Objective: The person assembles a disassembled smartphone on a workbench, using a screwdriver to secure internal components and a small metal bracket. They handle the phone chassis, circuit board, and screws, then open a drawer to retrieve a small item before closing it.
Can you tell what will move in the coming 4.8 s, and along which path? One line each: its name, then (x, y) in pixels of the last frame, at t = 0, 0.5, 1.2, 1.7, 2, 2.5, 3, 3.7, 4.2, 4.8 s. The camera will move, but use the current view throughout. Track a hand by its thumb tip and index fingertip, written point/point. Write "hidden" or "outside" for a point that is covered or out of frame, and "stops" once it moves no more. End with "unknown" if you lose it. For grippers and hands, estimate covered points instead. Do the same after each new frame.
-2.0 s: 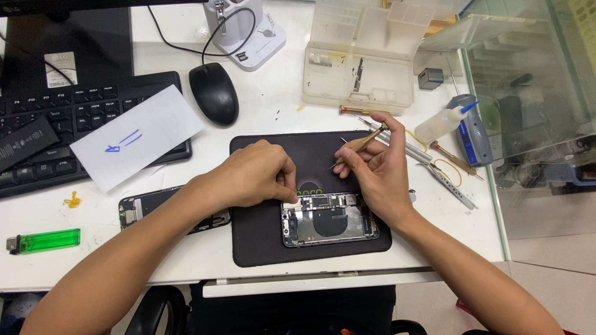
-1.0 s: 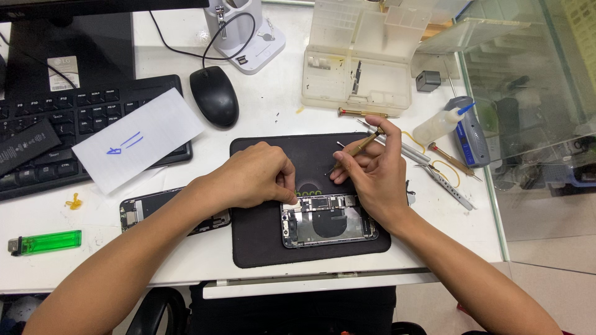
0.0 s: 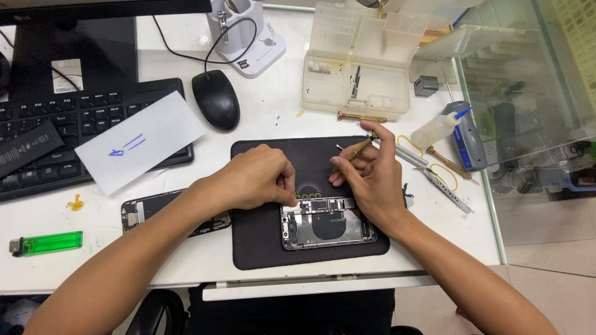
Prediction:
gold precision screwdriver: (356, 154) (327, 192) (321, 189) (304, 197) hidden hidden hidden hidden hidden (366, 139)
right hand: (338, 161)/(361, 124) (318, 201)/(330, 166) (309, 202)/(318, 166) (304, 210)/(302, 184) (306, 209)/(293, 186) (304, 206)/(295, 184) (298, 208)/(291, 188) (304, 207)/(292, 186) (300, 210)/(288, 191) (355, 142)/(380, 109)

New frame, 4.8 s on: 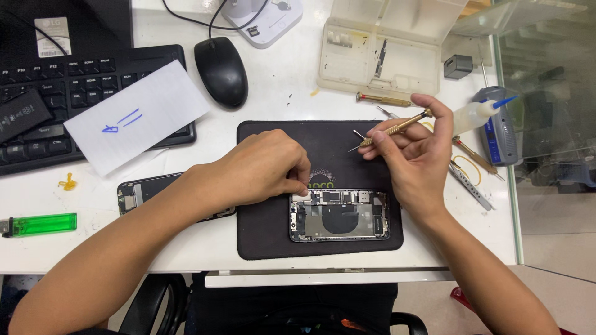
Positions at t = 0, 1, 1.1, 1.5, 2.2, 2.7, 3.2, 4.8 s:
gold precision screwdriver: (391, 130) (368, 139) stops
left hand: (303, 195)/(298, 187) (304, 197)/(299, 189) (303, 197)/(299, 189) (329, 184)/(323, 170) (328, 169)/(324, 163) stops
right hand: (379, 133)/(411, 96) (361, 140)/(382, 105) (362, 141)/(380, 106) (358, 141)/(380, 116) (363, 138)/(387, 115) (363, 137)/(388, 116) (363, 137)/(389, 118) (360, 142)/(386, 118)

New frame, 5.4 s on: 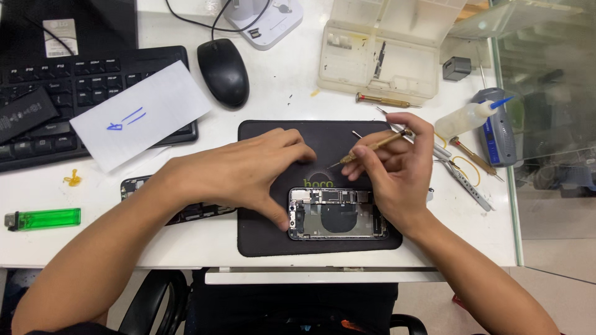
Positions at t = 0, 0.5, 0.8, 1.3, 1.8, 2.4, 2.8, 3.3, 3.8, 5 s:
gold precision screwdriver: (370, 149) (318, 183) (317, 187) (314, 190) hidden hidden hidden hidden (315, 226) (334, 215)
left hand: (288, 227)/(306, 159) (280, 250)/(286, 176) (283, 250)/(281, 182) (283, 247)/(282, 183) (281, 247)/(284, 184) (282, 247)/(280, 189) (284, 248)/(283, 185) (284, 244)/(280, 182) (285, 242)/(279, 180) (288, 241)/(281, 179)
right hand: (358, 150)/(386, 118) (303, 192)/(320, 160) (303, 198)/(318, 164) (303, 202)/(311, 169) (297, 206)/(284, 191) (302, 210)/(298, 197) (296, 206)/(305, 200) (312, 211)/(297, 186) (318, 221)/(300, 198) (337, 217)/(312, 198)

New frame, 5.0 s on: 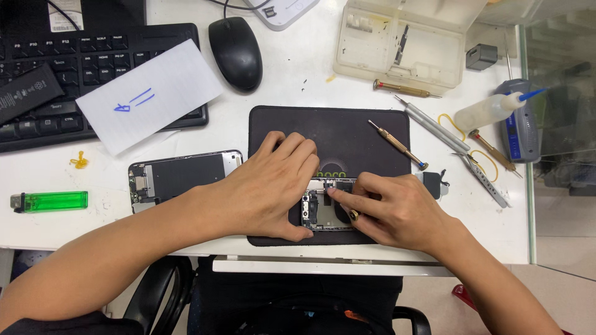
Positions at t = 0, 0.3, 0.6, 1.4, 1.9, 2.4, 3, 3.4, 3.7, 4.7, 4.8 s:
gold precision screwdriver: (352, 213) (342, 217) (346, 218) (367, 220) (361, 220) (423, 211) (422, 205) (402, 174) (396, 159) (424, 182) (424, 182)
left hand: (303, 237)/(300, 173) (304, 237)/(300, 173) (304, 237)/(303, 174) (308, 234)/(315, 168) (309, 238)/(314, 176) (304, 234)/(309, 170) (315, 240)/(320, 170) (226, 247)/(211, 212) (179, 251)/(158, 218) (321, 309)/(278, 311) (323, 309)/(288, 307)
right hand: (354, 215)/(330, 194) (343, 218)/(324, 194) (348, 217)/(327, 194) (367, 217)/(344, 190) (363, 217)/(344, 190) (393, 214)/(392, 178) (406, 209)/(404, 173) (403, 185)/(407, 174) (397, 172)/(403, 164) (462, 238)/(460, 256) (463, 252)/(451, 270)

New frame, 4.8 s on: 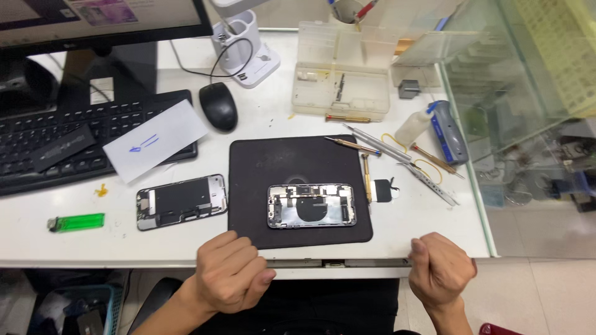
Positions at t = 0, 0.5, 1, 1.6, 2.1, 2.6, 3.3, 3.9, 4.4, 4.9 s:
white desk drawer: (321, 269) (312, 266) (331, 269) (344, 317) stops
brown roll of double-sided tape: hidden hidden hidden (352, 274) (352, 274) (352, 274) (353, 281) (354, 291) (360, 294) (345, 292)
plastic bag of white wipes: hidden hidden hidden (287, 256) (286, 256) (294, 285) (273, 262) stops
left hand: (273, 268)/(252, 275) (275, 280)/(275, 272) (291, 296)/(268, 293) (306, 302)/(301, 270) (278, 286)/(278, 257) (270, 306)/(286, 285) outside/(353, 296) (325, 327)/(349, 301) (356, 310)/(353, 302) (304, 294)/(325, 290)
right hand: (416, 232)/(413, 253) (373, 263)/(366, 254) (369, 284)/(367, 264) (389, 312)/(382, 294) (390, 332)/(384, 315) (421, 317)/(419, 304) (359, 331)/(359, 303) outside/(363, 309) (384, 309)/(368, 295) (395, 299)/(356, 286)

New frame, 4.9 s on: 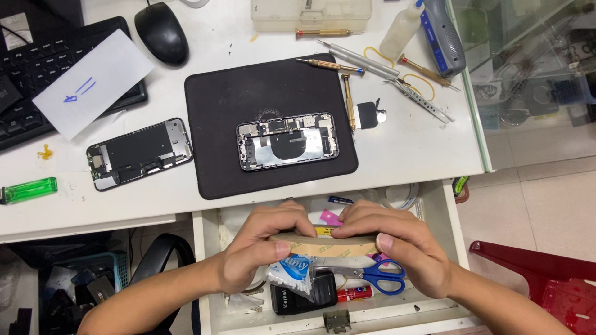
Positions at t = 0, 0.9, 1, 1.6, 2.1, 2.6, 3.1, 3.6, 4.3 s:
brown roll of double-sided tape: (330, 242) (333, 247) (333, 251) (341, 238) (358, 244) (345, 255) (348, 265) (349, 268) (339, 265)
left hand: (277, 249)/(306, 243) (324, 265)/(326, 242) (330, 255)/(327, 243) (304, 237)/(323, 242) (322, 262)/(333, 239) (310, 266)/(322, 248) (312, 280)/(325, 251) (326, 275)/(340, 251) (308, 275)/(320, 255)
right hand: (381, 241)/(339, 234) (377, 242)/(338, 225) (379, 245)/(339, 228) (398, 241)/(362, 227) (386, 251)/(383, 232) (366, 269)/(364, 244) (375, 276)/(370, 249) (364, 282)/(354, 249) (371, 275)/(364, 251)

